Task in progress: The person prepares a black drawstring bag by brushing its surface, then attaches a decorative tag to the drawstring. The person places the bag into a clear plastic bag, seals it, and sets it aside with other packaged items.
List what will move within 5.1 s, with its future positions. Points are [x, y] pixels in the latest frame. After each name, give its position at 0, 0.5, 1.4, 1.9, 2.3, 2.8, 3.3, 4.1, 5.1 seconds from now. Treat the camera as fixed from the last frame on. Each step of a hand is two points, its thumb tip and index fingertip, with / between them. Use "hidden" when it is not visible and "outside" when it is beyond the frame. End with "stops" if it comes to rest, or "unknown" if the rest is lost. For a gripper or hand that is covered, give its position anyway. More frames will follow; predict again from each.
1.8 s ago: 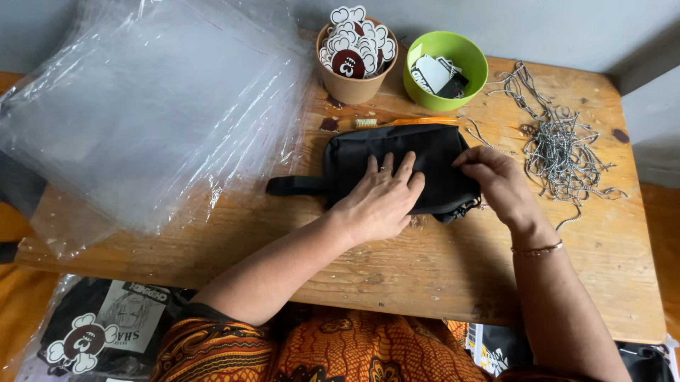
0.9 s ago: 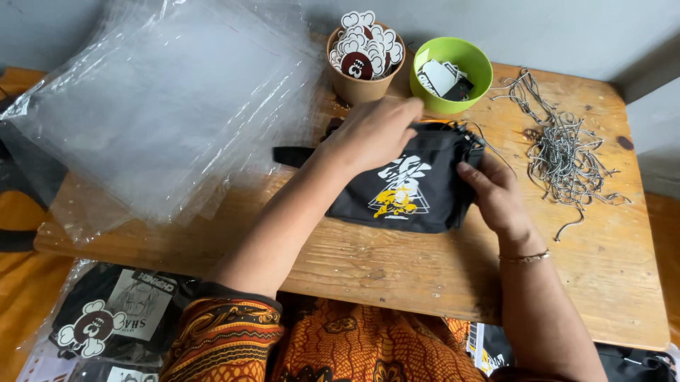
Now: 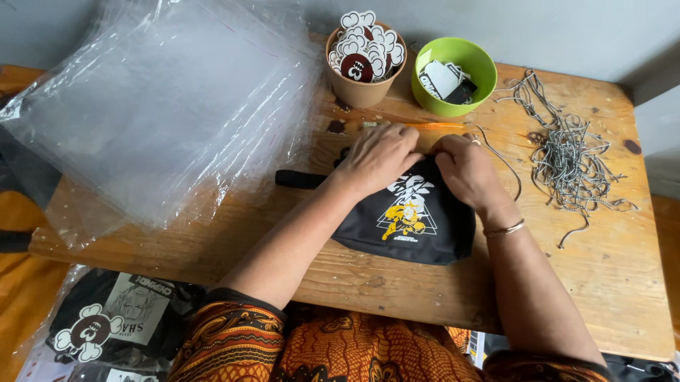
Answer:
left hand: [417, 154]/[407, 149] [392, 154]/[379, 154] [380, 155]/[375, 131] [366, 130]/[367, 128] [387, 153]/[379, 134] [378, 146]/[374, 137] [381, 139]/[383, 125] [387, 154]/[390, 144] [382, 149]/[376, 147]
right hand: [437, 158]/[429, 154] [415, 170]/[422, 167] [424, 155]/[437, 158] [426, 151]/[438, 157] [427, 147]/[439, 157] [423, 153]/[437, 158] [401, 166]/[415, 158] [394, 173]/[406, 158] [415, 170]/[421, 152]

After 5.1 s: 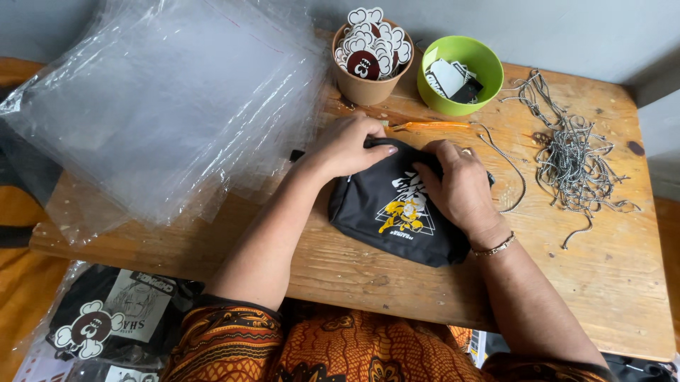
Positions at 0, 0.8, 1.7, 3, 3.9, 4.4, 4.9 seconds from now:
left hand: [388, 147]/[381, 145] [382, 144]/[380, 150] [396, 144]/[374, 147] [404, 137]/[387, 141] [402, 140]/[393, 136] [395, 136]/[392, 136] [397, 142]/[392, 138]
right hand: [421, 169]/[426, 151] [415, 168]/[422, 157] [442, 160]/[469, 128] [450, 171]/[450, 158] [455, 153]/[453, 156] [371, 196]/[400, 151] [386, 186]/[418, 142]

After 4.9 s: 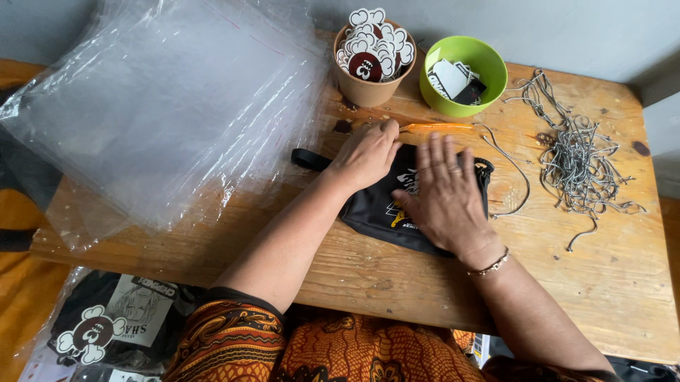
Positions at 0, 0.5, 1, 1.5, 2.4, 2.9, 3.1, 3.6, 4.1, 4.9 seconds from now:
black printed pouch: [414, 197] [416, 193] [433, 211] [444, 212] [454, 211] [450, 213] [451, 214] [452, 214] [449, 215] [443, 221]
left hand: [399, 144]/[394, 140] [386, 151]/[366, 139] [422, 157]/[411, 140] [396, 184]/[384, 170] [418, 179]/[399, 159] [434, 186]/[412, 162] [424, 154]/[416, 163] [422, 161]/[418, 163] [437, 211]/[427, 192] [423, 194]/[411, 183]
right hand: [389, 189]/[421, 144] [381, 202]/[412, 149] [422, 158]/[420, 141] [437, 162]/[442, 142] [419, 178]/[437, 153] [420, 183]/[436, 151] [422, 185]/[439, 157] [421, 186]/[437, 158] [413, 182]/[432, 155] [430, 210]/[435, 185]

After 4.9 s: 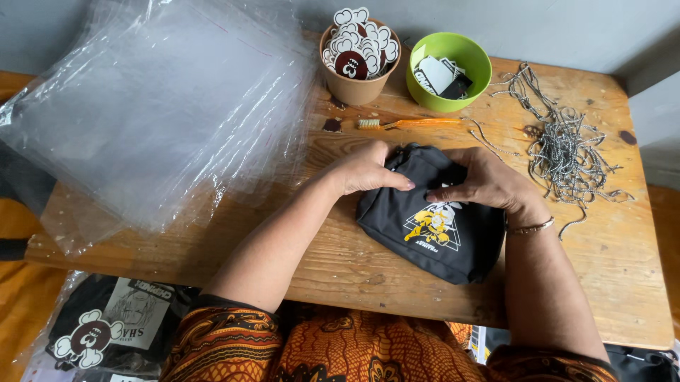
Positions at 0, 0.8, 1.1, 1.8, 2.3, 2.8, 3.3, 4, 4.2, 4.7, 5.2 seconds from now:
black printed pouch: [432, 213] [430, 197] [426, 208] [415, 202] [419, 202] [416, 197] [414, 202] [408, 202] [410, 203] stops
left hand: [411, 187]/[400, 177] [423, 166]/[407, 147] [419, 185]/[407, 169] [394, 182]/[389, 172] [388, 184]/[381, 172] [437, 190]/[419, 158] [422, 209]/[414, 169] [414, 218]/[416, 171] stops
right hand: [419, 203]/[423, 178] [429, 170]/[443, 171] [411, 182]/[417, 169] [399, 194]/[423, 151] [374, 221]/[390, 170] [379, 226]/[389, 178] [429, 206]/[452, 167] [434, 224]/[439, 200] [430, 221]/[435, 202] [438, 212]/[445, 208] [447, 226]/[441, 220]

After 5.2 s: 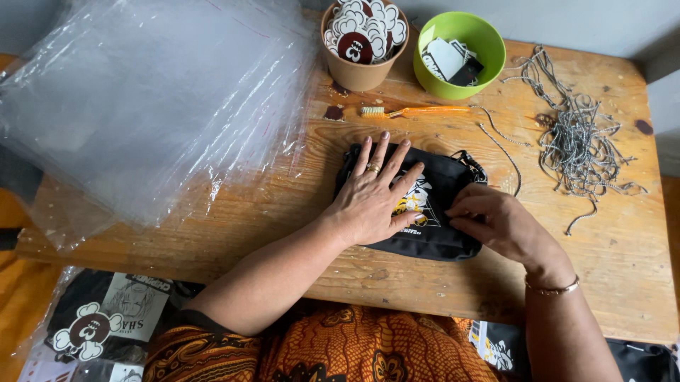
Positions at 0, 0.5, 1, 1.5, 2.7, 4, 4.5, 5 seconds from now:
black printed pouch: [411, 203] [412, 205] [408, 200] [407, 200] [406, 199] [401, 194] stops
left hand: [421, 215]/[421, 166] [415, 212]/[419, 169] [408, 222]/[449, 201] [409, 221]/[445, 209] [408, 227]/[445, 212] [423, 226]/[430, 182] [421, 228]/[428, 176] [423, 235]/[417, 180]
right hand: [451, 221]/[445, 215] [450, 232]/[451, 218] [454, 229]/[460, 214] [456, 216]/[462, 214] [456, 224]/[462, 219] [397, 213]/[429, 181] [394, 201]/[419, 158] [436, 126]/[427, 107]

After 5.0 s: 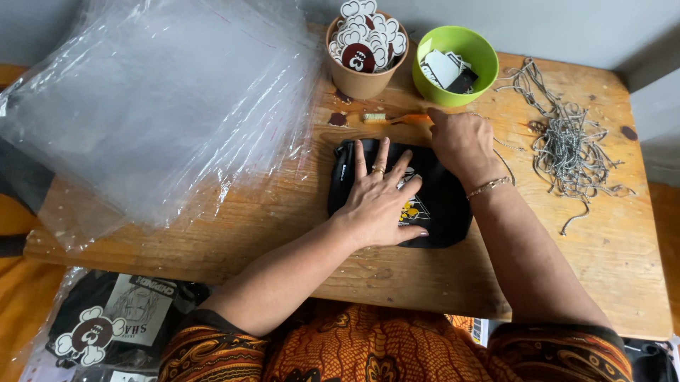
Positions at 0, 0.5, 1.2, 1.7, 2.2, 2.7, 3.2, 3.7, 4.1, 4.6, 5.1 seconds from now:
black printed pouch: [399, 193] [397, 193] [399, 193] [394, 187] [394, 185] [392, 186] [392, 184] stops
orange toothbrush: [416, 119] [445, 118] [438, 203] [461, 188] [465, 185] [463, 219] [458, 216] [444, 203] [440, 178] [458, 226] [436, 226]
left hand: [426, 233]/[418, 180] [424, 233]/[403, 158] [427, 213]/[410, 151] [426, 210]/[406, 156] [423, 207]/[402, 156] [434, 196]/[409, 163] [450, 184]/[442, 156] [444, 163]/[438, 131] [442, 165]/[436, 138] [439, 171]/[439, 156] [434, 179]/[444, 164]
right hand: [433, 130]/[424, 113] [462, 158]/[470, 157] [441, 211]/[439, 205] [468, 198]/[482, 200] [470, 195]/[483, 204] [467, 231]/[477, 235] [464, 231]/[463, 227] [446, 232]/[444, 223] [448, 210]/[443, 190] [469, 248]/[463, 227] [445, 242]/[431, 225]

